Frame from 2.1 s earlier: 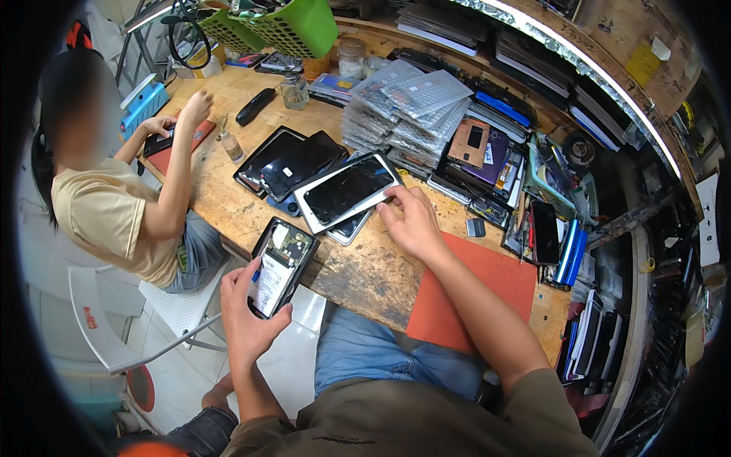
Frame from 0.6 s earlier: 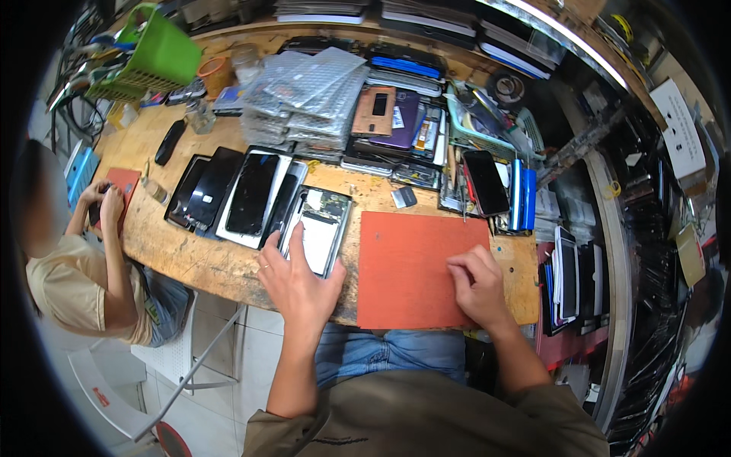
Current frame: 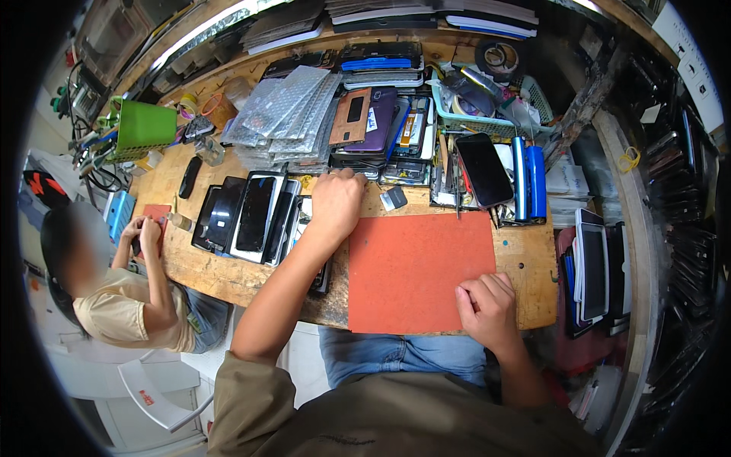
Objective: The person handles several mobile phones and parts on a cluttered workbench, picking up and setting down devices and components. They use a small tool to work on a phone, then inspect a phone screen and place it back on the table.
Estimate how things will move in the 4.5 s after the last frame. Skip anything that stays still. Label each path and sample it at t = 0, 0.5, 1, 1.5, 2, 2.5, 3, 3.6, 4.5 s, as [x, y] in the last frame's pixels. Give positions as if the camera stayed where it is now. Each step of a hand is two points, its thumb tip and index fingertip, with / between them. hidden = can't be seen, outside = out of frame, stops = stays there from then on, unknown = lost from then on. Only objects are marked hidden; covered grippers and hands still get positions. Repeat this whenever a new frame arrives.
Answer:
left hand: [360, 189]/[359, 185] [304, 183]/[301, 181] [352, 185]/[347, 182] [362, 194]/[356, 191] [357, 195]/[351, 195] [430, 155]/[421, 154] [172, 277]/[172, 271] [298, 267]/[299, 270] [324, 299]/[328, 301]
right hand: [461, 289]/[465, 292] [459, 292]/[464, 293] [457, 293]/[462, 293] [455, 293]/[461, 295] [451, 294]/[458, 296] [450, 293]/[458, 296] [453, 295]/[461, 299] [396, 362]/[410, 367] [517, 234]/[522, 236]

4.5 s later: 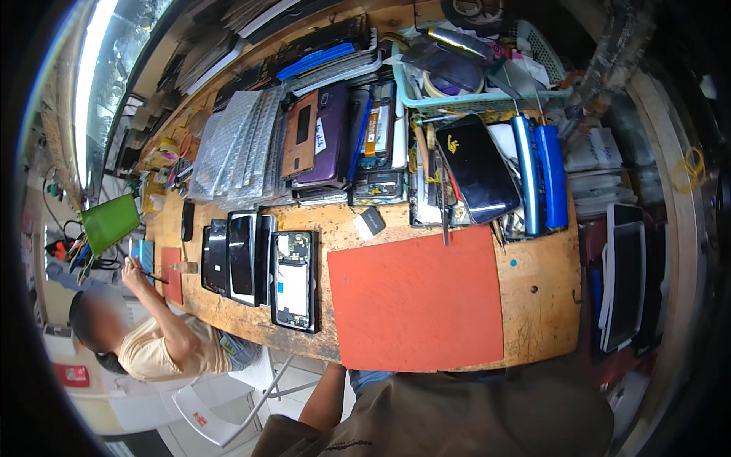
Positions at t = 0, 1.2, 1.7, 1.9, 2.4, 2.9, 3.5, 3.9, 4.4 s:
disassembled phone chassis: [294, 280] [294, 280] [294, 280] [294, 280] [294, 280] [294, 280] [294, 280] [298, 266] [233, 293]
red plastic bag: hidden hidden [362, 342] [285, 336] [172, 428] [160, 433] hidden hidden hidden
left hand: [340, 310]/[344, 312] [408, 283]/[416, 282] [341, 318]/[349, 311] [287, 342]/[291, 334] [174, 432]/[164, 432] [178, 448]/[163, 440] [297, 311]/[280, 297] [317, 298]/[287, 277] [234, 317]/[238, 286]
right hand: [545, 206]/[551, 206] [450, 299]/[452, 287] [372, 348]/[370, 331] [383, 343]/[384, 329] [387, 331]/[390, 322] [394, 332]/[399, 326] [403, 334]/[406, 325] stops

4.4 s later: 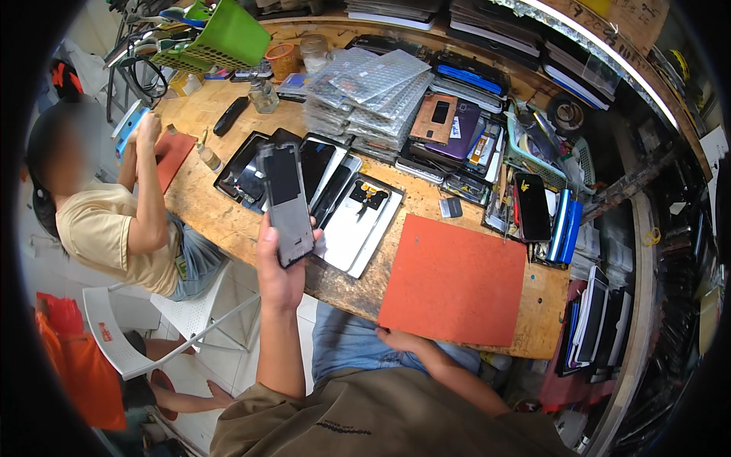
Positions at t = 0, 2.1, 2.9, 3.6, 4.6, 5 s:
disassembled phone chassis: [287, 203] [474, 221] [464, 219] [470, 209] [447, 214] [483, 192]
left hand: [277, 228]/[292, 201] [457, 171]/[469, 182] [447, 164]/[463, 177] [467, 170]/[471, 177] [449, 169]/[446, 188] [438, 155]/[463, 159]
right hand: [376, 329]/[381, 322] [490, 216]/[485, 222] [463, 238]/[458, 222] [470, 230]/[463, 220] [439, 270]/[461, 215] [520, 213]/[471, 201]

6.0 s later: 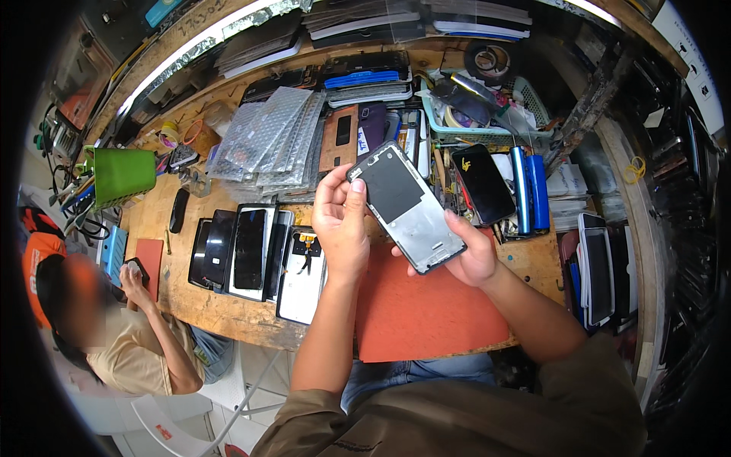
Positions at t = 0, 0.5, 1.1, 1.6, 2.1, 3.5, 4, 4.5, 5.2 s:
disassembled phone chassis: [407, 207] [404, 205] [400, 207] [403, 203] [347, 208] [403, 303] [402, 304] [400, 308] [403, 302]
small thin metal pry tool: hidden hidden hidden hidden hidden [375, 313] [382, 322] [409, 287] [382, 324]
left hand: [358, 181]/[350, 167] [336, 177]/[356, 173] [359, 181]/[361, 179] [341, 179]/[362, 174] [292, 180]/[304, 179] [369, 340]/[367, 327] [366, 339]/[367, 328] [358, 331]/[363, 320] [361, 325]/[362, 323]
right hand: [449, 208]/[405, 215] [435, 208]/[420, 209] [431, 212]/[420, 209] [434, 212]/[425, 208] [456, 189]/[449, 179] [379, 318]/[372, 309] [392, 329]/[384, 322] [419, 291]/[414, 281] [400, 324]/[394, 318]

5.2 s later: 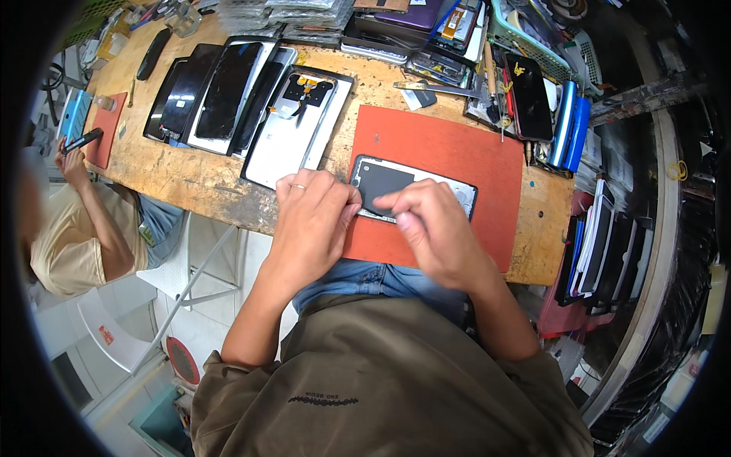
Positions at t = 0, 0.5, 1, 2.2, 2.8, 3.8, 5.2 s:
disassembled phone chassis: [411, 191] [411, 193] [406, 196] [421, 156] [431, 171] stops
black smartphone: [530, 99] [530, 99] [530, 99] [530, 99] [525, 81] [449, 49] [472, 81]
small thin metal pry tool: [378, 213] [377, 243] hidden hidden hidden hidden hidden
left hand: [347, 208]/[350, 206] [349, 204]/[350, 200] [229, 202]/[228, 200] [198, 181]/[203, 172] unknown
right hand: [400, 217]/[396, 208] [389, 240]/[384, 227] [441, 196]/[441, 183] [440, 143]/[435, 130] [511, 102]/[551, 74] [456, 119]/[491, 35] [484, 96]/[518, 42]

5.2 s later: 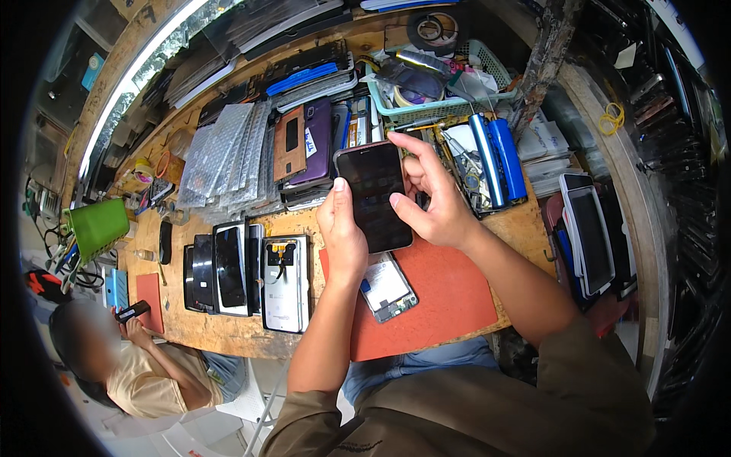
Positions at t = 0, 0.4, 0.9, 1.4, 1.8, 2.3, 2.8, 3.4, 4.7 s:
black smartphone: [373, 198] [380, 197] [375, 197] [347, 188] [375, 195] [370, 194] [351, 190] [380, 199] [361, 194]
left hand: [335, 178]/[370, 176] [344, 183]/[375, 184] [336, 178]/[370, 177] [305, 174]/[339, 167] [335, 177]/[369, 178] [329, 176]/[363, 173] [308, 173]/[342, 167] [348, 182]/[375, 181] [322, 174]/[354, 170]
right hand: [393, 200]/[392, 134] [391, 205]/[401, 135] [393, 205]/[397, 134] [388, 217]/[373, 179] [393, 197]/[394, 174] [398, 202]/[387, 165] [392, 235]/[374, 174] [402, 189]/[401, 178] [390, 217]/[381, 177]

